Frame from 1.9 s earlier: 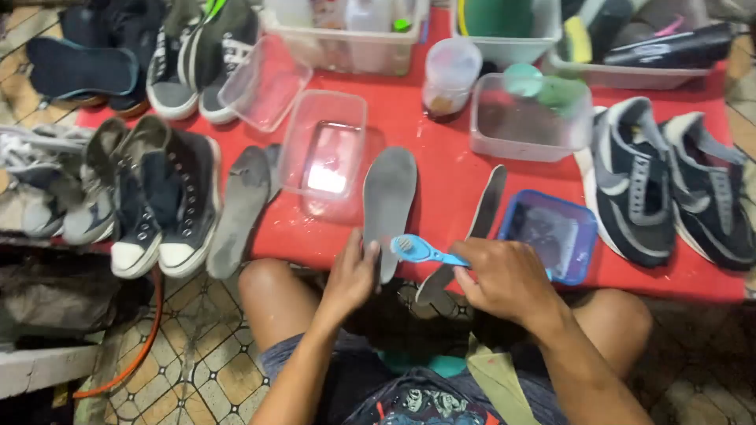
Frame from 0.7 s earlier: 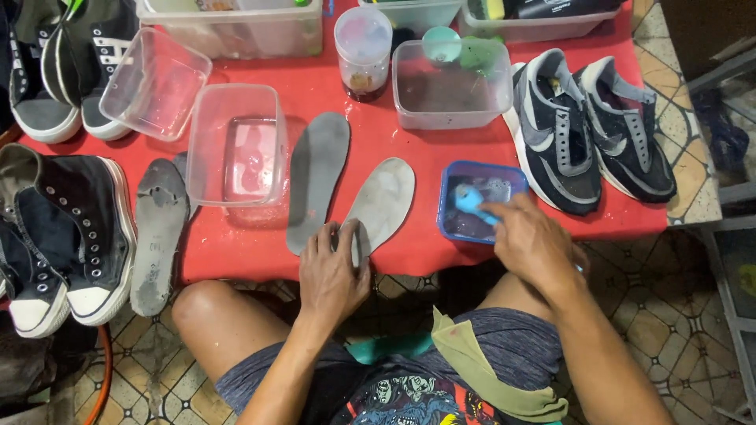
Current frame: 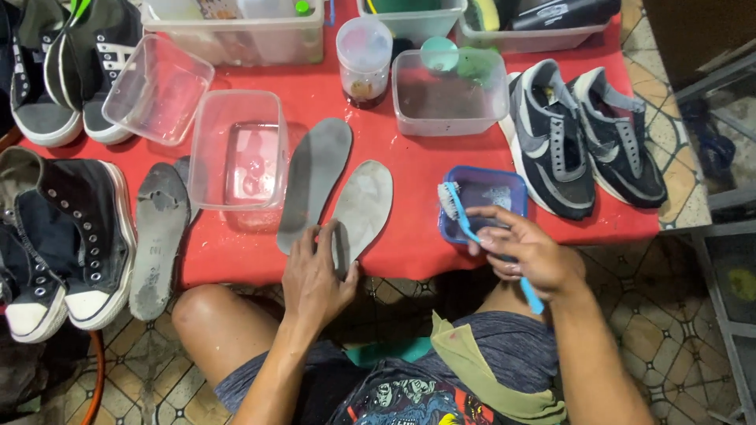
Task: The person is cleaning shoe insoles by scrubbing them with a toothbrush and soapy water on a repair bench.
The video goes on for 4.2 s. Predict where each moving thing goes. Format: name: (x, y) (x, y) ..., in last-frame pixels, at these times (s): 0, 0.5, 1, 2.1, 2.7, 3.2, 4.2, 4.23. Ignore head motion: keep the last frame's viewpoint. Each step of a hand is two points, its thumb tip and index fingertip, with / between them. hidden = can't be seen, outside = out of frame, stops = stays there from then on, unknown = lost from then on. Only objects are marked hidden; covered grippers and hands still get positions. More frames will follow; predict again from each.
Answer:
blue toothbrush: (486, 246) (443, 223) (389, 237) (396, 206) (400, 230) (403, 228) (378, 215) (365, 226)
light gray insole: (357, 218) (363, 217) (356, 225) (351, 225) (352, 222) (351, 222) (346, 235) (344, 237)
blue plastic tub of soapy water: (483, 207) (492, 189) (487, 180) stops
right hand: (482, 242)/(465, 210) (435, 223)/(424, 193) (401, 253)/(375, 233) (409, 221)/(408, 215) (420, 249)/(426, 247) (414, 247)/(419, 244) (379, 223)/(389, 232) (382, 224)/(393, 231)

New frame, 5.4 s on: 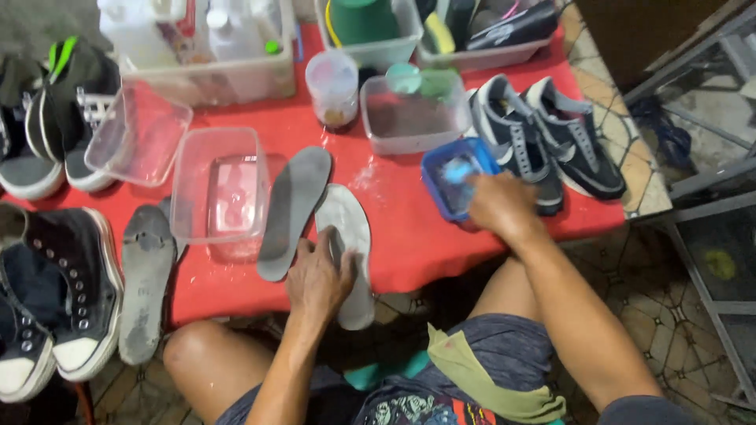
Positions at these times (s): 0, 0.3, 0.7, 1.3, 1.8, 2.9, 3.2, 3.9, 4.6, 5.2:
blue toothbrush: (475, 183) (452, 197) (463, 184) (378, 219) (363, 199) (372, 249) (401, 202) (383, 240) (381, 219) (383, 261)
light gray insole: (351, 254) (369, 248) (362, 230) (340, 222) (335, 221) (337, 223) (337, 229) (335, 249) stops
left hand: (352, 254)/(333, 232) (350, 248)/(366, 226) (347, 268)/(337, 237) (331, 268)/(298, 237) (335, 264)/(295, 233) (337, 266)/(296, 236) (333, 278)/(292, 249) (352, 267)/(340, 243) (350, 264)/(339, 250) (351, 263)/(340, 250)
right hand: (478, 199)/(463, 185) (455, 206)/(436, 193) (471, 196)/(452, 179) (392, 238)/(369, 213) (372, 217)/(360, 199) (383, 272)/(380, 257) (413, 222)/(396, 195) (392, 257)/(368, 231) (388, 236)/(388, 221) (389, 278)/(362, 253)

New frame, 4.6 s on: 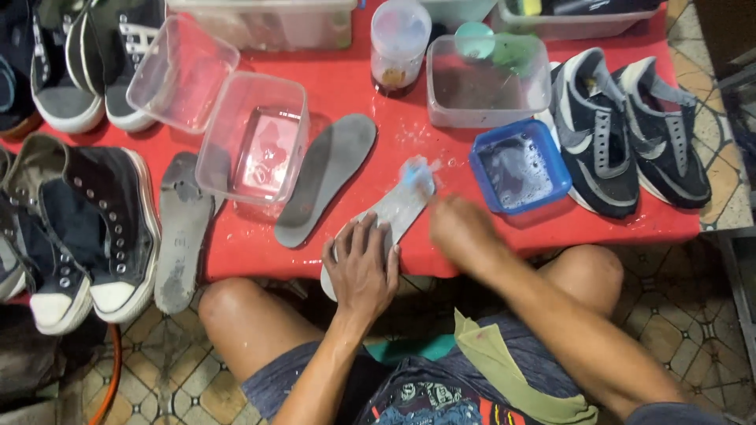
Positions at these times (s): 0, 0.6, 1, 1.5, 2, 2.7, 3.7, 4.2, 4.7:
blue toothbrush: (433, 201) (431, 245) (445, 222) (441, 228) (430, 231) (434, 207) (460, 208) (458, 204) (439, 238)
right hand: (439, 220)/(440, 204) (435, 265)/(408, 234) (459, 255)/(465, 247) (451, 253)/(454, 251) (445, 260)/(450, 257) (436, 232)/(441, 231) (468, 233)/(454, 182) (469, 232)/(455, 183) (437, 261)/(438, 256)

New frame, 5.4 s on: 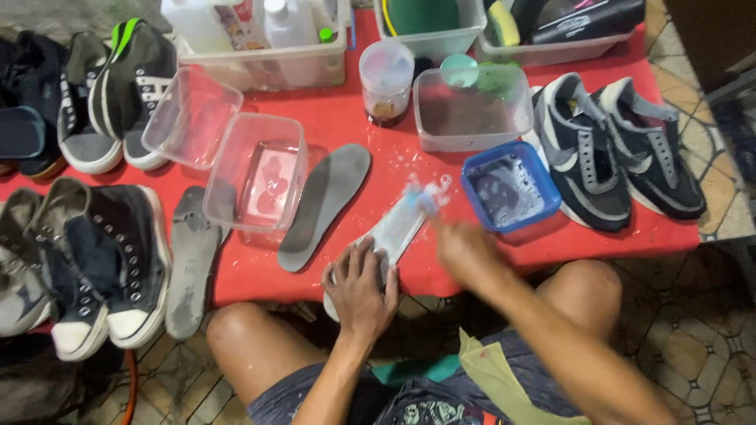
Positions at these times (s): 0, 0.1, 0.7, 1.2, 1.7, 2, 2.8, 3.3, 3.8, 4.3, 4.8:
blue toothbrush: (437, 221) (427, 227) (438, 225) (508, 192) (541, 196) (466, 237) (438, 213) (403, 279) (405, 220) (472, 202) (448, 243)
light gray insole: (378, 248) (377, 248) (377, 247) (379, 252) (377, 231) (390, 228) (388, 225) (385, 222) (384, 226) (382, 238) (376, 244)
left hand: (395, 267)/(384, 257) (395, 266)/(384, 257) (394, 267)/(383, 257) (403, 247)/(391, 222) (327, 203)/(312, 185) (349, 277)/(319, 251) (379, 283)/(350, 247) (381, 285)/(346, 247) (382, 285)/(348, 248) (348, 309)/(329, 256) (383, 276)/(359, 238)
right hand: (440, 239)/(446, 233) (431, 248)/(439, 241) (445, 249)/(450, 245) (518, 217)/(494, 182) (548, 212)/(526, 179) (477, 252)/(457, 229) (441, 228)/(420, 207) (416, 289)/(411, 280) (409, 237)/(401, 222) (487, 218)/(467, 183) (467, 260)/(445, 235)

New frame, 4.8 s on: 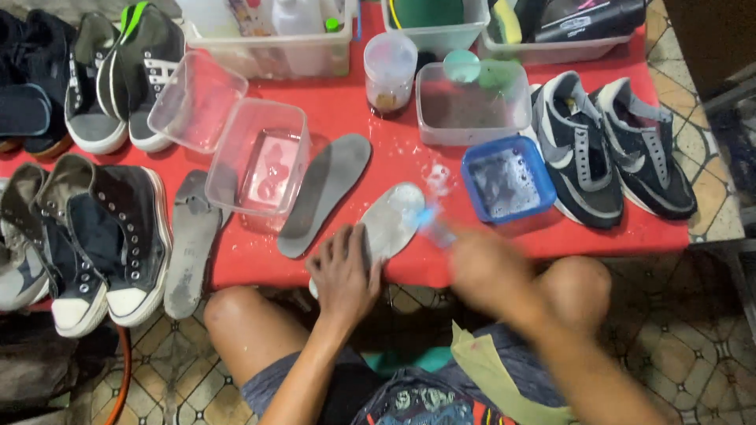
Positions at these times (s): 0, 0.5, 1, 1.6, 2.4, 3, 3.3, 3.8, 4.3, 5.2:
blue toothbrush: (446, 236) (419, 264) (426, 241) (428, 214) (402, 232) (475, 202) (522, 185) (519, 193) (517, 196) (385, 190)
light gray insole: (376, 234) (373, 238) (373, 237) (373, 240) (372, 236) (375, 235) (387, 229) (421, 189) stops
dark gray insole: (324, 194) (324, 194) (324, 194) (324, 194) (324, 194) (324, 194) (324, 194) (324, 194) (346, 206) (338, 229)
left hand: (381, 266)/(360, 228) (372, 261)/(355, 228) (374, 262)/(356, 229) (373, 262)/(356, 230) (373, 261)/(349, 228) (378, 267)/(353, 229) (386, 257)/(369, 226) (409, 211)/(393, 191) (364, 239)/(334, 200) (346, 274)/(321, 243)
right hand: (464, 253)/(444, 229) (430, 282)/(432, 279) (432, 255)/(439, 258) (438, 228)/(440, 230) (411, 251)/(396, 237) (490, 216)/(471, 183) (522, 196)/(511, 180) (523, 207)/(509, 190) (520, 207)/(508, 181) (391, 209)/(374, 185)

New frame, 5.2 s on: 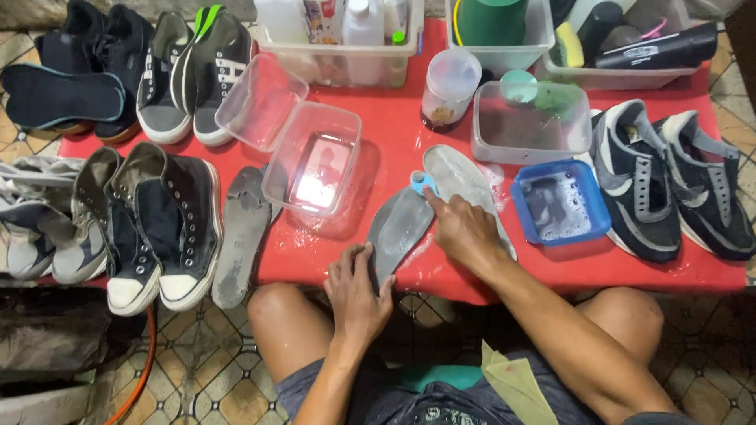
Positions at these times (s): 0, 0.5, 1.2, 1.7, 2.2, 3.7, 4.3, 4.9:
blue toothbrush: (439, 201) (404, 247) (461, 214) (478, 217) (443, 188) (564, 218) (432, 262) (407, 269)
light gray insole: (470, 196) (470, 196) (470, 196) (481, 186) (414, 173) (398, 129) stops
dark gray insole: (393, 236) (398, 231) (399, 233) (399, 242) (389, 256) (433, 198) (419, 230) (414, 230)
left hand: (392, 281)/(370, 248) (394, 281)/(371, 248) (392, 276)/(370, 245) (391, 285)/(372, 260) (384, 303)/(368, 279) (417, 229)/(408, 188) (406, 287)/(367, 242) (406, 285)/(358, 243)
right hand: (445, 221)/(428, 194) (415, 260)/(387, 236) (475, 225)/(449, 205) (489, 232)/(484, 193) (454, 202)/(441, 180) (579, 231)/(558, 210) (443, 281)/(416, 256) (418, 285)/(397, 265)

